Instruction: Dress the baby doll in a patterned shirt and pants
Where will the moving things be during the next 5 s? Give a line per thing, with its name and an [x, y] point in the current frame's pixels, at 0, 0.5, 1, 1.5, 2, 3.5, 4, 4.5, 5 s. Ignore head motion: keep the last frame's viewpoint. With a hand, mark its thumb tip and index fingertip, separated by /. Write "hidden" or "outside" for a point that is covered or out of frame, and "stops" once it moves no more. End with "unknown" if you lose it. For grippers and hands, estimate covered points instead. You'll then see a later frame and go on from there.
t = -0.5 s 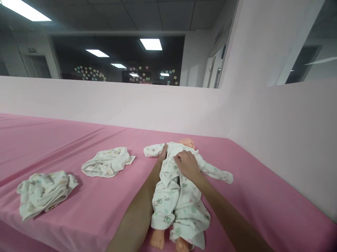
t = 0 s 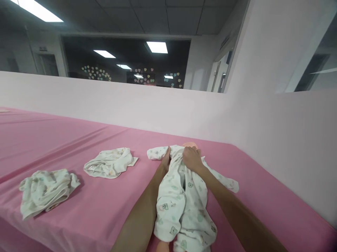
patterned baby shirt: [180, 151] [186, 152] [187, 153] [185, 162] [186, 164] [185, 164] [187, 165] [186, 166] [191, 167]
patterned baby pants: [184, 197] [183, 197] [183, 198] [182, 212] stops
left hand: [171, 145]/[180, 150] [176, 151]/[181, 158] [180, 154]/[174, 157] [162, 166]/[166, 165] [162, 169]/[163, 168] unknown
right hand: [186, 155]/[184, 155] [199, 164]/[198, 158] [205, 161]/[207, 164] [206, 176]/[207, 170] [206, 182]/[212, 189] [199, 170]/[195, 170] [200, 171]/[196, 169] [200, 171]/[196, 174] [201, 173]/[197, 173]

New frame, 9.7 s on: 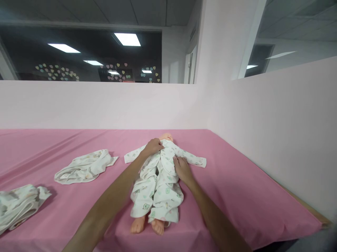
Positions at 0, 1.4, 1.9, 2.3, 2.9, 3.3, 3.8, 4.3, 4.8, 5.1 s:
left hand: [163, 148]/[160, 148] [161, 149]/[160, 150] [162, 157]/[157, 153] [162, 158]/[156, 154] [164, 159]/[159, 159] [162, 159]/[157, 158] [163, 160]/[160, 160] [162, 159]/[159, 159] [163, 159]/[159, 159] [164, 156]/[158, 158]

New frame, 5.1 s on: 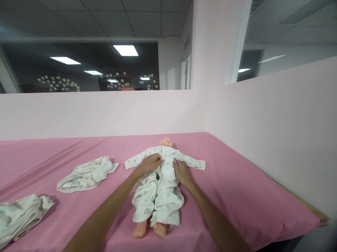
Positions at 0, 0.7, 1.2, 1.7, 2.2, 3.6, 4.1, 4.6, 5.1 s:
patterned baby shirt: [164, 156] [165, 155] [165, 156] [176, 155] [176, 154] [188, 162] [191, 165] stops
left hand: [163, 160]/[158, 163] [162, 163]/[162, 165] [161, 158]/[162, 154] [143, 150]/[142, 153] [145, 151]/[141, 151] [180, 160]/[183, 161] [189, 157]/[189, 154] [191, 163]/[193, 164] [192, 164]/[192, 158]
right hand: [174, 161]/[172, 164] [175, 161]/[172, 164] [177, 162]/[176, 166] [194, 162]/[194, 164] [177, 157]/[178, 158] [212, 161]/[214, 162] [199, 161]/[197, 162] [201, 161]/[198, 164] [205, 167]/[202, 167]

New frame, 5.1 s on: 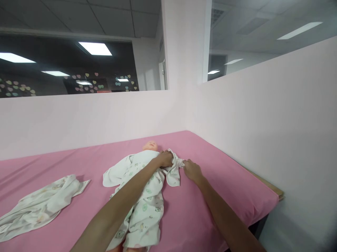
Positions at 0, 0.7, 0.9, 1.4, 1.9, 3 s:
patterned baby shirt: [173, 167] [177, 166] [175, 158] [172, 159] [107, 175] [119, 178]
left hand: [173, 165]/[174, 158] [170, 158]/[174, 153] [172, 153]/[170, 148] [150, 154]/[150, 149] [126, 161]/[128, 161] [116, 169]/[115, 174]
right hand: [186, 166]/[184, 166] [198, 160]/[196, 161] [194, 156]/[193, 153] [157, 157]/[156, 156] [131, 164]/[129, 158] [134, 160]/[134, 154]

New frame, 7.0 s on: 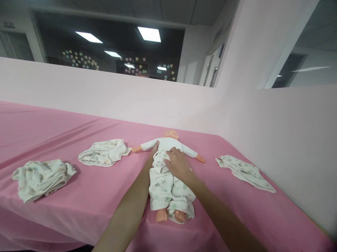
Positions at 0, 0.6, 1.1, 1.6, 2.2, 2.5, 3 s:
patterned baby pants: [171, 184] [172, 188] [171, 189] [170, 189] [171, 194] [171, 200] [172, 221]
right hand: [169, 157]/[168, 157] [188, 175]/[182, 164] [194, 202]/[191, 204] [181, 218]/[188, 177] [179, 220]/[185, 185] [183, 205]/[184, 190] [202, 227]/[190, 203]

